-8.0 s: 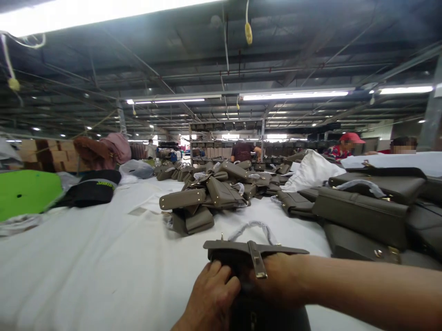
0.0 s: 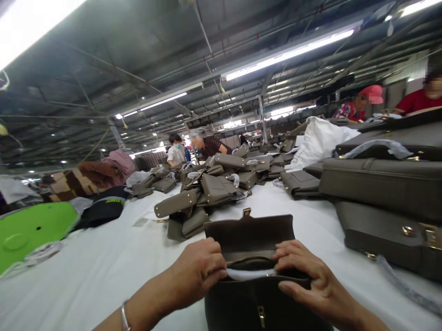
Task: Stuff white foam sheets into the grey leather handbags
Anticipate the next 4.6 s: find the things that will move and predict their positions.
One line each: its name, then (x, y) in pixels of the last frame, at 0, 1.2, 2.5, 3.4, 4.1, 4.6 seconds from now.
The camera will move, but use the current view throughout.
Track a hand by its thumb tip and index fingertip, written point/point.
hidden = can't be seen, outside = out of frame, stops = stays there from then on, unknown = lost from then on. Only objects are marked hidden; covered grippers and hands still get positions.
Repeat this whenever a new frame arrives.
grey leather handbag: (257, 290) (252, 284) (250, 274) (251, 283) (245, 247) (249, 278)
white foam sheet: (249, 274) (250, 277) (248, 270) (253, 258) hidden hidden
left hand: (225, 266)/(221, 273) (213, 267)/(216, 283) (222, 265)/(228, 265) (241, 265)/(244, 259) (297, 245)/(280, 246) (297, 262)/(275, 259)
right hand: (282, 281)/(279, 273) (282, 281)/(280, 275) (282, 279)/(277, 271) (285, 282)/(274, 249) unknown

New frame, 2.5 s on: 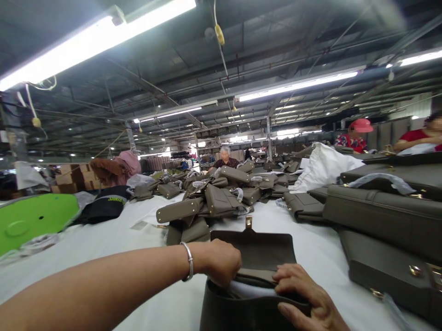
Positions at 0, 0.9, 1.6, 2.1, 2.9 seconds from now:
grey leather handbag: (252, 294) (253, 304) (248, 266) (251, 299) (241, 315)
white foam sheet: (250, 291) (256, 278) hidden hidden hidden
left hand: (223, 281)/(230, 282) (244, 283)/(246, 278) (302, 270)/(283, 270) (301, 287)/(279, 281) (256, 267)/(260, 267)
right hand: (285, 304)/(280, 294) (288, 307)/(278, 271) unknown

